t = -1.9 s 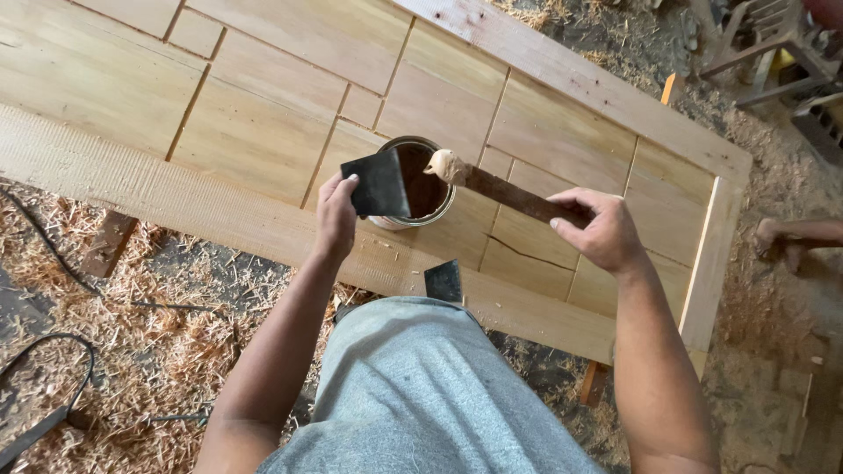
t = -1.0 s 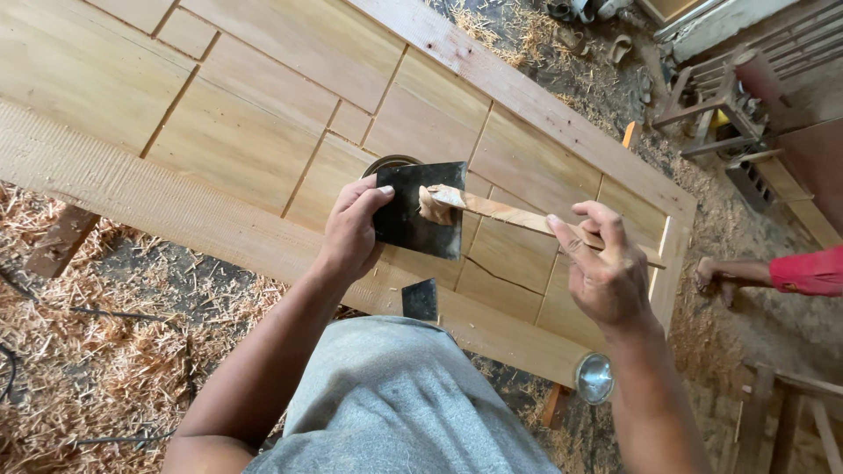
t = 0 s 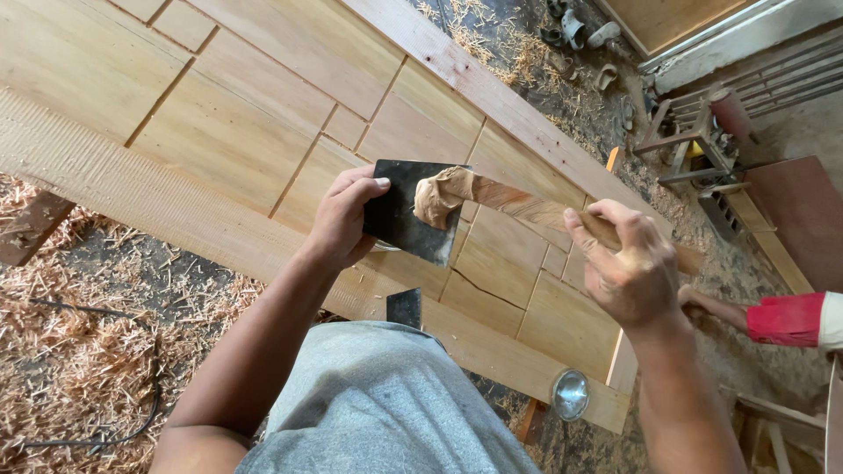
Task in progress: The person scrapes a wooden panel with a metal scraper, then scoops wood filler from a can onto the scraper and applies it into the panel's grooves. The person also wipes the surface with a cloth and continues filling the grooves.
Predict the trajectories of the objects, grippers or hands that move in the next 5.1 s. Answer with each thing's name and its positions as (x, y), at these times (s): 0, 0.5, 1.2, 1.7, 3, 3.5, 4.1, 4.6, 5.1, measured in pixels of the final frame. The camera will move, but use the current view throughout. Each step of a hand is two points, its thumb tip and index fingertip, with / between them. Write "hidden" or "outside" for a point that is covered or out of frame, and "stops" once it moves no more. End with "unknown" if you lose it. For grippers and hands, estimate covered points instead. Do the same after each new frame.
metal scraper with filler: (415, 208) (419, 200) (438, 235) (432, 233) (440, 208) (442, 213) (435, 220) (432, 212) (450, 228)
flat wooden stick: (564, 220) (586, 229) (508, 253) (505, 263) (502, 259) (494, 261) (511, 266) (542, 272) (514, 283)
left hand: (382, 183)/(407, 181) (385, 178)/(402, 171) (408, 208)/(431, 201) (402, 207)/(418, 205) (408, 199)/(415, 200) (410, 198)/(416, 201) (408, 201)/(413, 205) (406, 197)/(412, 202) (422, 209)/(427, 214)
right hand: (597, 243)/(568, 217) (615, 249)/(599, 229) (530, 274)/(519, 268) (533, 282)/(528, 268) (505, 292)/(509, 270) (505, 299)/(506, 273) (534, 299)/(529, 273) (566, 300)/(558, 274) (527, 309)/(510, 298)

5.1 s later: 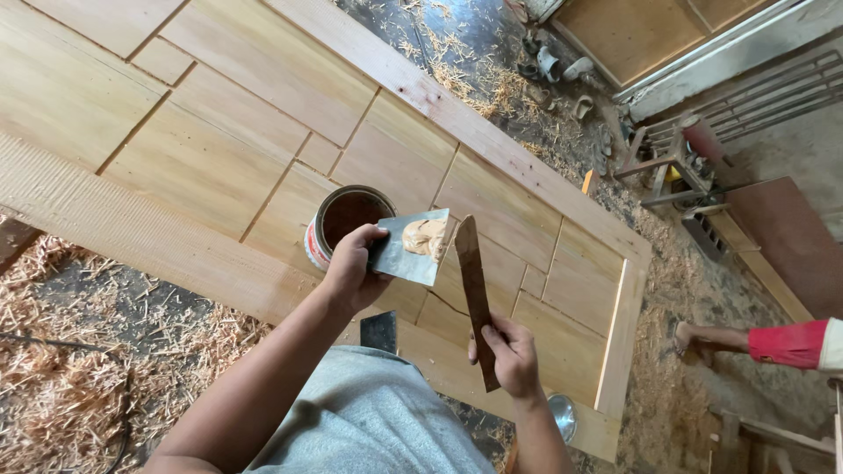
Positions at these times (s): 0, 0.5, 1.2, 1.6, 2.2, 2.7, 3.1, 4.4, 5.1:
metal scraper with filler: (410, 246) (417, 251) (432, 263) (418, 258) (399, 234) (347, 241) (362, 285) (354, 322) (251, 327)
flat wooden stick: (476, 300) (470, 318) (466, 310) (470, 321) (453, 298) (446, 305) (508, 390) (469, 281) (344, 273)
round metal lid: (558, 417) (558, 417) (558, 417) (558, 417) (558, 417) (558, 417) (558, 417) (470, 254) (362, 221)
left hand: (382, 229)/(387, 233) (390, 232)/(395, 238) (403, 245)/(408, 252) (391, 238)/(393, 243) (373, 220)/(379, 224) (319, 229)/(337, 226) (350, 269)/(369, 258) (327, 315)/(337, 316) (218, 331)/(236, 320)
right hand: (488, 326)/(472, 316) (485, 339)/(469, 323) (470, 325)/(455, 309) (487, 343)/(478, 321) (470, 324)/(478, 306) (425, 330)/(432, 335) (501, 387)/(496, 392) (489, 284)/(491, 279) (353, 267)/(356, 263)

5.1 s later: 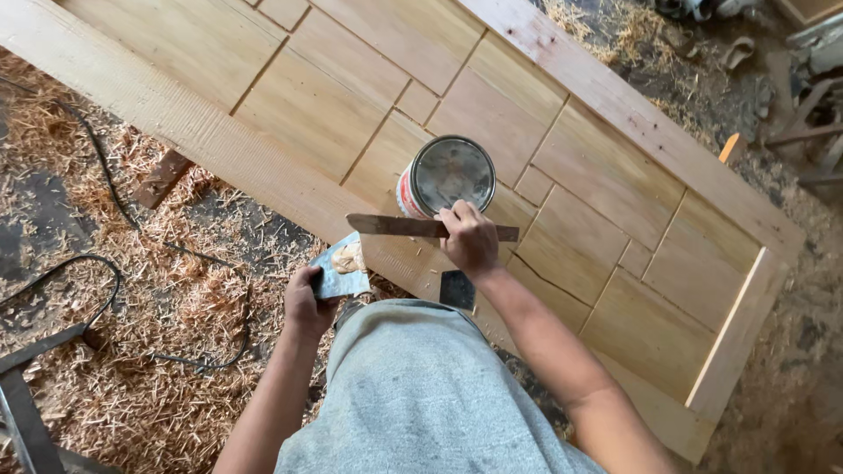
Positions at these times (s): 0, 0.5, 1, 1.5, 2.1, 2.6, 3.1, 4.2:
metal scraper with filler: (341, 269) (346, 268) (333, 279) (331, 278) (322, 282) (378, 262) (422, 279) (531, 339)
dark metal scraper: (457, 290) (457, 290) (457, 290) (457, 290) (457, 290) (456, 289) hidden outside
flat wooden stick: (429, 228) (456, 187) (459, 183) (435, 150) (384, 117) (338, 87) stops
can of wood filler: (443, 180) (443, 180) (437, 187) (427, 165) (357, 146) (300, 131) stops
round metal lid: (453, 176) (450, 177) (448, 177) (418, 144) (349, 124) (292, 108) stops
left hand: (314, 267)/(330, 261) (320, 266)/(332, 263) (310, 279)/(319, 276) (307, 278)/(315, 276) (296, 280)/(308, 270) (355, 255)/(365, 251) (408, 264)/(418, 262) (532, 317)/(535, 312)
right hand: (439, 222)/(442, 219) (435, 199)/(474, 170) (413, 214)/(463, 137) (390, 186)/(418, 101) unknown

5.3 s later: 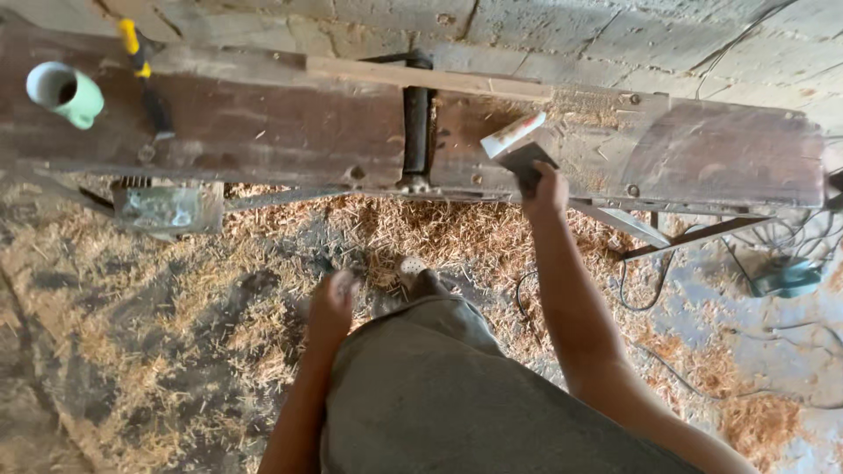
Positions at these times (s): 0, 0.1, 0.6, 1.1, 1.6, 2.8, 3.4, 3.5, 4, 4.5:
dark metal scraper: (527, 166) (545, 168) (544, 247) (443, 211) (264, 436) outside outside outside outside outside
white tube with red label: (514, 133) (514, 133) (525, 127) (400, 310) outside outside outside stops
left hand: (354, 283)/(348, 273) (406, 245)/(398, 228) (509, 141)/(509, 120) (323, 308)/(313, 293) outside outside outside outside outside outside
right hand: (534, 162)/(535, 161) (556, 162)/(557, 161) (556, 247)/(552, 243) (438, 200)/(425, 194) (252, 440)/(255, 424) outside outside outside outside outside

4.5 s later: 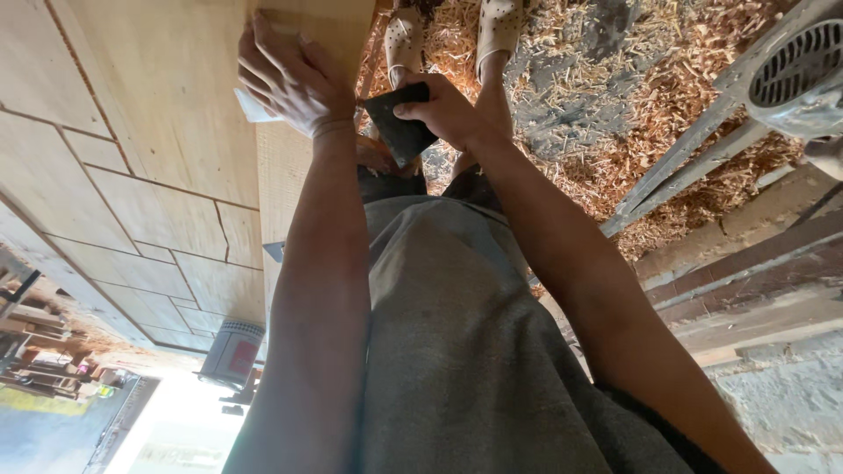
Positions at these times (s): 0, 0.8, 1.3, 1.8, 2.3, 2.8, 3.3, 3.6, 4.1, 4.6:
white tube with red label: (261, 107) (271, 99) (264, 109) (260, 112) (267, 106) (259, 104) (265, 104) (274, 108) (303, 103) (307, 103)
left hand: (305, 35)/(254, 10) (307, 40)/(259, 11) (306, 39)/(255, 12) (300, 36)/(247, 12) (288, 26)/(245, 21) (284, 25)/(241, 15) (283, 22)/(245, 17) (287, 32)/(241, 17) (210, 39)/(196, 24) (217, 45)/(197, 24)

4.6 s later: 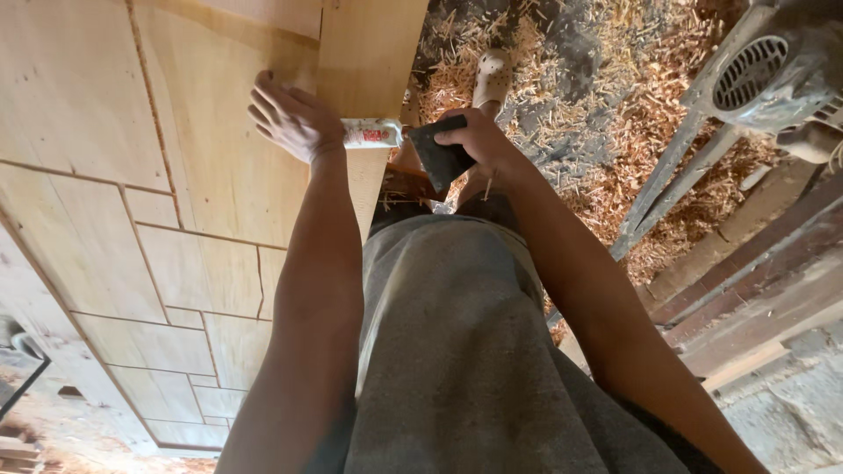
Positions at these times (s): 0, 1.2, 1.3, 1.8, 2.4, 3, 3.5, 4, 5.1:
white tube with red label: (358, 133) (337, 131) (338, 130) (336, 126) (342, 130) stops
left hand: (286, 89)/(269, 75) (349, 62)/(327, 56) (350, 62)/(327, 54) (349, 64)/(328, 55) (362, 59)/(336, 52) stops
right hand: (437, 139)/(436, 129) (439, 135)/(432, 122) (439, 132)/(432, 117) (433, 132)/(428, 115) (437, 130)/(437, 122) (437, 131)/(434, 125) (432, 132)/(427, 121) (430, 132)/(421, 119) (452, 135)/(443, 124)

